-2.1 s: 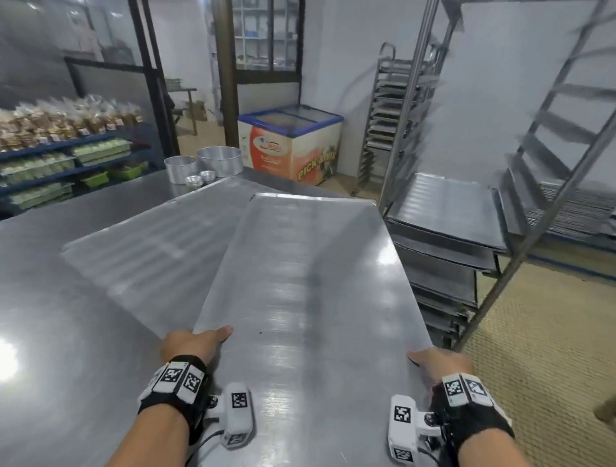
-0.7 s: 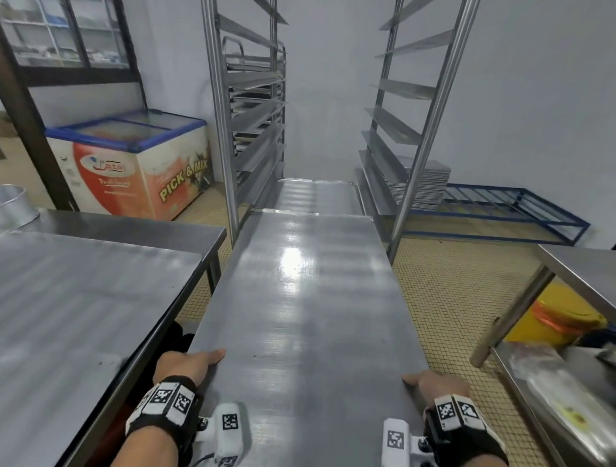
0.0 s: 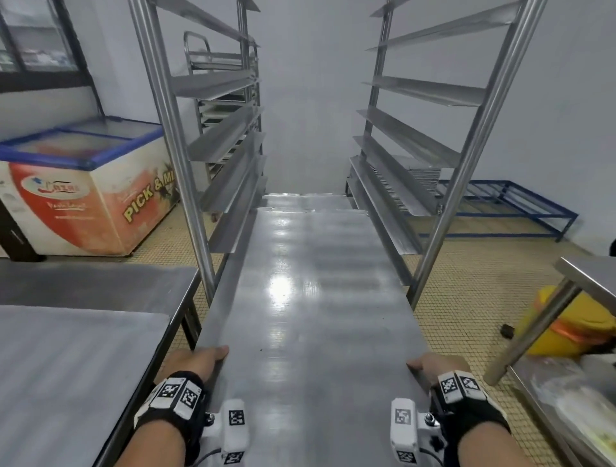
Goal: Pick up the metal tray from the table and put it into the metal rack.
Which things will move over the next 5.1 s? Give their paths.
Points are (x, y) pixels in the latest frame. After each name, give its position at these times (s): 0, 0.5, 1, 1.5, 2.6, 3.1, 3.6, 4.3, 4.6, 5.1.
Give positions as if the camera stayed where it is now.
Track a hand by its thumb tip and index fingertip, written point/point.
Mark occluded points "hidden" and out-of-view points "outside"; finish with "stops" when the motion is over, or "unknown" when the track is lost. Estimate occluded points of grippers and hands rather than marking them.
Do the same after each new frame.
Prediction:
flat metal baking tray: (313, 308) (319, 262) (320, 246) (319, 252) (320, 220) (318, 209) (316, 225) hidden hidden hidden
left hand: (233, 345)/(210, 359) (250, 297)/(226, 313) (253, 283)/(226, 294) (267, 296)/(236, 289) (283, 303)/(280, 268) (285, 285)/(281, 256) (209, 339)/(212, 316) outside unknown
right hand: (408, 365)/(419, 372) (396, 314)/(406, 317) (394, 290)/(408, 295) (386, 297)/(403, 290) (357, 318)/(351, 285) (344, 273)/(350, 271) (326, 293)/(332, 270) outside outside outside

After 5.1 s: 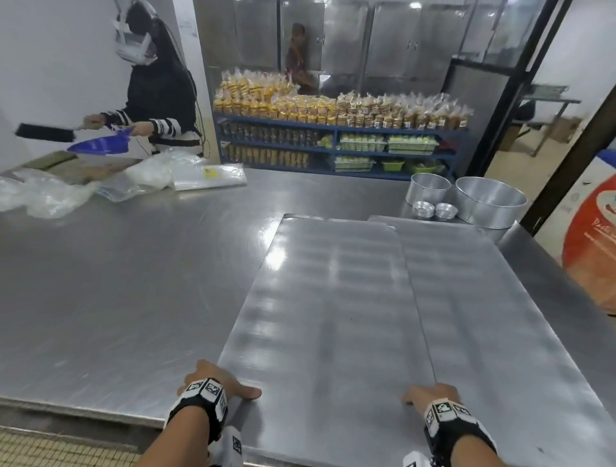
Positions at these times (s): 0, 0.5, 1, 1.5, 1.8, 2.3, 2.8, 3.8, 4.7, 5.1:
flat metal baking tray: (332, 318) (392, 346) (471, 342) (493, 322) (493, 317) (484, 330) (421, 374) outside outside outside
right hand: (402, 408)/(417, 409) (477, 458)/(514, 466) (556, 451)/(583, 464) (584, 420)/(599, 422) (580, 413)/(601, 406) (567, 431)/(591, 429) outside outside outside outside

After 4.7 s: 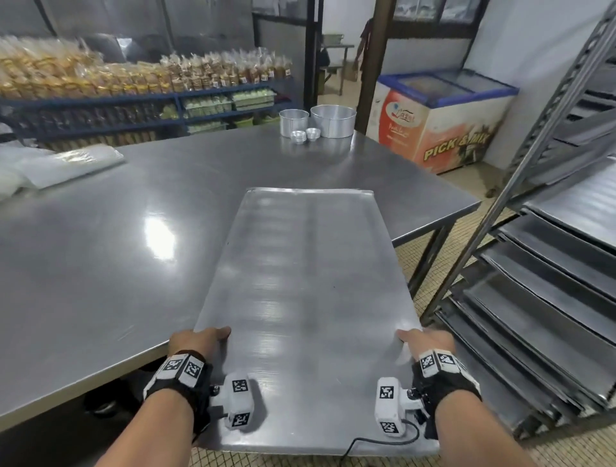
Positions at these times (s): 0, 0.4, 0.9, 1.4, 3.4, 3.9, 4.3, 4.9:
flat metal baking tray: (310, 294) (340, 298) (474, 352) (541, 364) hidden outside outside outside
left hand: (231, 327)/(213, 340) (241, 314)/(216, 319) (348, 329)/(324, 325) (411, 314)/(388, 308) unknown
right hand: (402, 338)/(410, 343) (437, 392)/(445, 394) outside outside unknown

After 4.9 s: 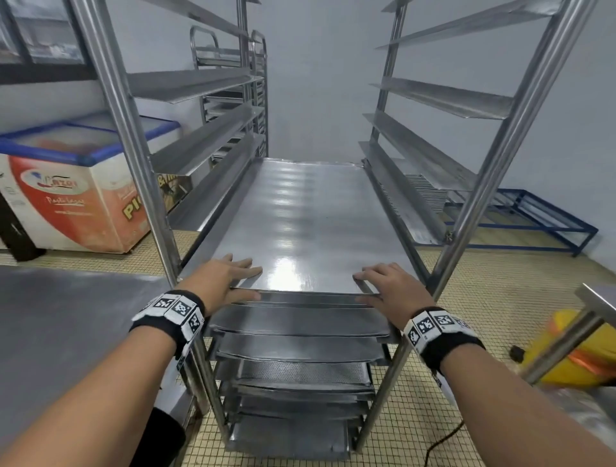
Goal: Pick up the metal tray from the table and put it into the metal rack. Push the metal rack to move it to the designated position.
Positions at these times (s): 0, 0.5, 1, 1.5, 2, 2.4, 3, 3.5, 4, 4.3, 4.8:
flat metal baking tray: (308, 217) (305, 204) (326, 179) stops
tall steel tray rack: (310, 193) (310, 193) (310, 193) (309, 182) (312, 171) (326, 159) (335, 147) (334, 137) (329, 128) (326, 125) (325, 119)
left hand: (261, 297)/(262, 267) (267, 274)/(268, 250) (228, 203)/(208, 177) (146, 127)/(127, 136) (168, 116)/(151, 122) (204, 107)/(194, 112) (245, 97)/(235, 104) (261, 94)/(253, 97) (266, 89)/(259, 92) (266, 88)/(258, 91) (272, 86)/(267, 88)
right hand: (357, 297)/(356, 278) (352, 275)/(354, 259) (407, 222)/(416, 237) (481, 151)/(497, 162) (470, 142)/(476, 152) (467, 135)/(474, 141) (448, 122)/(455, 126) (427, 113)/(433, 116) (407, 105)/(413, 108) (396, 103)/(401, 105) (384, 99)/(389, 101)

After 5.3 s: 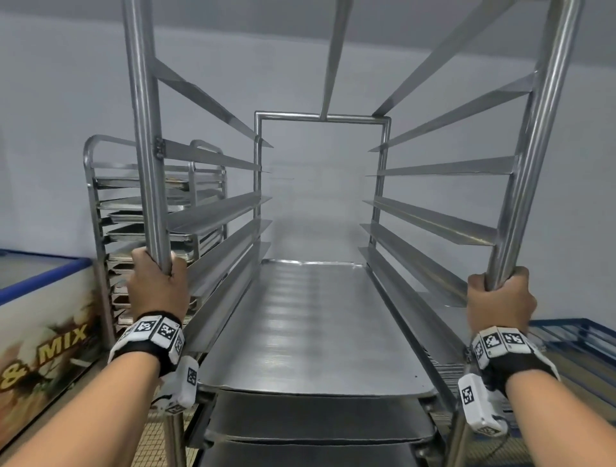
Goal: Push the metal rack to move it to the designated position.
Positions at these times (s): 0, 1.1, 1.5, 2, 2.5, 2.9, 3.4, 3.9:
tall steel tray rack: (320, 289) (306, 240) (302, 232) (299, 223) (295, 219) (291, 216) (285, 215) (286, 213)
left hand: (172, 253)/(158, 259) (226, 220)/(218, 221) (232, 214)/(224, 216) (240, 208)/(233, 209) (241, 204)/(235, 206) (238, 202)/(232, 204) (236, 203)/(230, 203) (241, 202)/(228, 197)
right hand: (484, 272)/(498, 277) (398, 230)/(405, 234) (383, 222)/(389, 225) (364, 214)/(369, 216) (353, 210)/(357, 212) (346, 208)/(349, 210) (342, 208)/(346, 210) (337, 207)/(351, 203)

